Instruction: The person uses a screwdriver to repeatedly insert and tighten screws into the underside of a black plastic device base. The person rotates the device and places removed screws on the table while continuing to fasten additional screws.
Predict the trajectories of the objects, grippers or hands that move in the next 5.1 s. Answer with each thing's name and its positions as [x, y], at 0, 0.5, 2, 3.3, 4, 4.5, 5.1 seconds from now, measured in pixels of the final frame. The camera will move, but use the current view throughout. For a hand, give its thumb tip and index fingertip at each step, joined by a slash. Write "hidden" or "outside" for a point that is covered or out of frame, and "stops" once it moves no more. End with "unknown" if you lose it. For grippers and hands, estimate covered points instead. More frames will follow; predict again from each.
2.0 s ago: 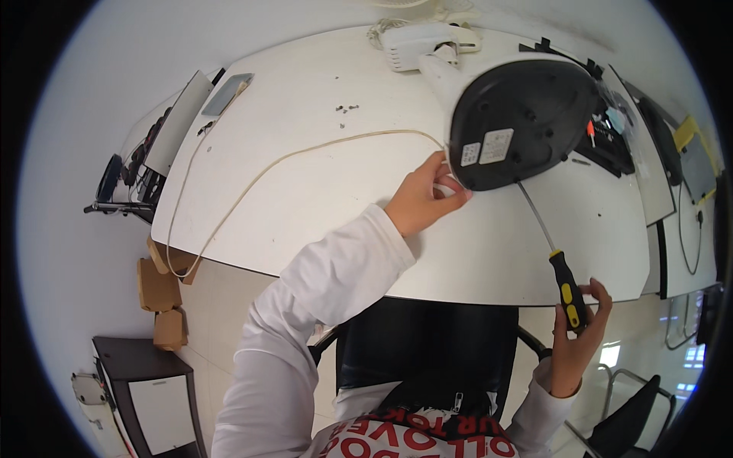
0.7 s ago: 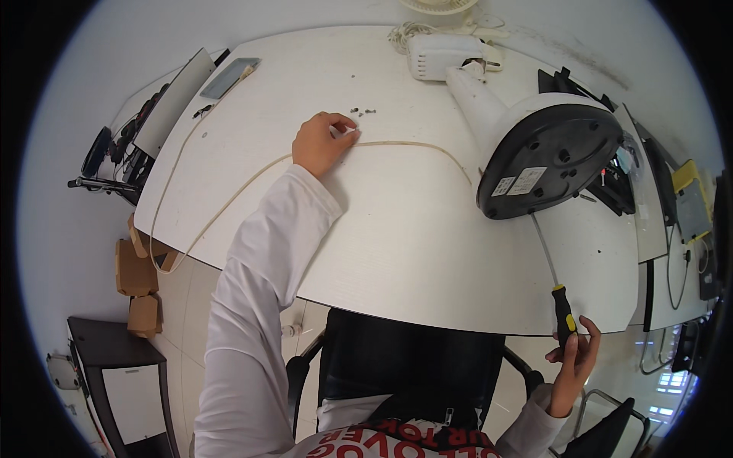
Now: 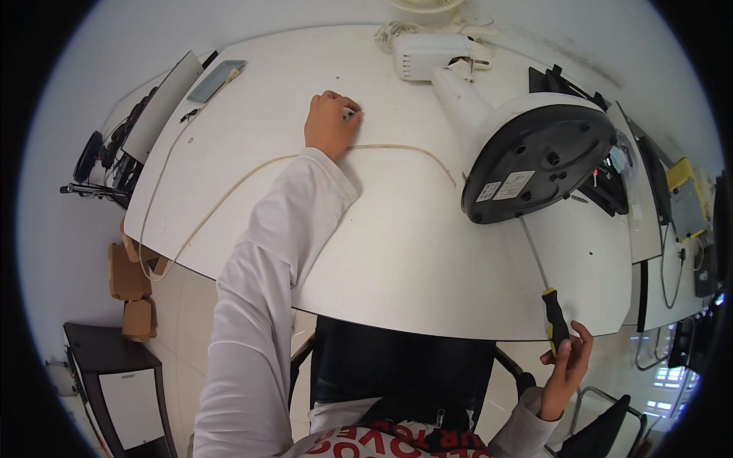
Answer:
small metal screw: hidden hidden hidden [358, 120] [387, 136] [396, 146] [397, 150]
left hand: [357, 115]/[356, 111] [342, 89]/[353, 90] [325, 103]/[320, 105] [356, 115]/[354, 113] [383, 137]/[381, 131] [387, 147]/[388, 142] [390, 152]/[390, 147]
right hand: [558, 343]/[575, 323] [555, 342]/[581, 320] [555, 339]/[582, 318] [532, 343]/[577, 312] [544, 345]/[583, 321] [550, 341]/[576, 322] [542, 346]/[576, 324]

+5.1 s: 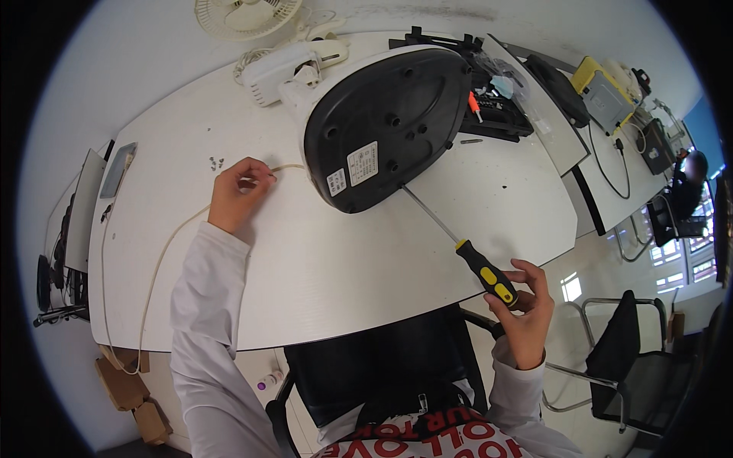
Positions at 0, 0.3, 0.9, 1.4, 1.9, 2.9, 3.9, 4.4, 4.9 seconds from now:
black and yellow screwdriver: [464, 248] [463, 249] [456, 250] [447, 256] [443, 279] [471, 298] [493, 277] [512, 246] [541, 225]
white fan body with black base: [385, 126] [385, 126] [385, 126] [385, 126] [385, 126] [385, 126] [385, 126] [352, 116] [296, 76]
small metal screw: [274, 175] [275, 176] [276, 213] [407, 190] [381, 181] [397, 200] [409, 147] [462, 166] [451, 127]
left hand: [268, 180]/[266, 176] [268, 181]/[268, 177] [275, 217]/[268, 205] [403, 194]/[403, 186] [376, 184]/[377, 176] [387, 202]/[396, 194] [385, 212]/[376, 165] [321, 181]/[300, 164] [232, 140]/[234, 125]
right hand: [489, 297]/[515, 261] [490, 295]/[511, 264] [496, 283]/[494, 271] [489, 288]/[463, 281] [475, 325]/[456, 306] [521, 324]/[478, 310] [504, 320]/[526, 296] [528, 291]/[549, 273] [571, 291]/[599, 263]

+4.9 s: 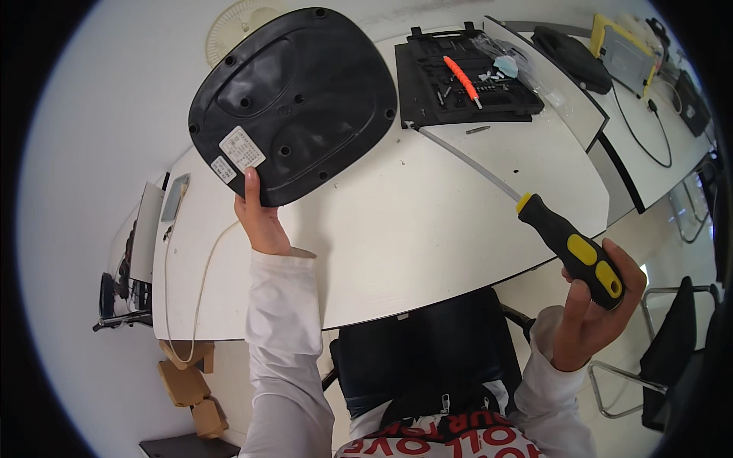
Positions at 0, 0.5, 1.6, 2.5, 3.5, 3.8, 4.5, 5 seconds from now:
black and yellow screwdriver: [529, 207] [505, 189] [490, 194] [463, 190] [491, 185] [494, 197] [509, 208] [507, 222]
white fan body with black base: [293, 106] [300, 109] [299, 108] [300, 110] [318, 114] [339, 122] [361, 134] [375, 144]
small metal screw: [409, 124] [390, 120] [393, 122] hidden hidden hidden hidden hidden
left hand: [245, 169]/[252, 155] [255, 171]/[260, 161] [256, 172]/[261, 159] [262, 173]/[266, 159] [280, 177]/[278, 164] [304, 179]/[297, 165] [331, 191]/[320, 173] [345, 203]/[333, 181]
right hand: [572, 283]/[609, 246] [548, 269]/[595, 232] [521, 271]/[577, 238] [491, 273]/[527, 229] [528, 248]/[551, 213] [527, 248]/[543, 218] [532, 257]/[543, 223] [524, 262]/[544, 230]

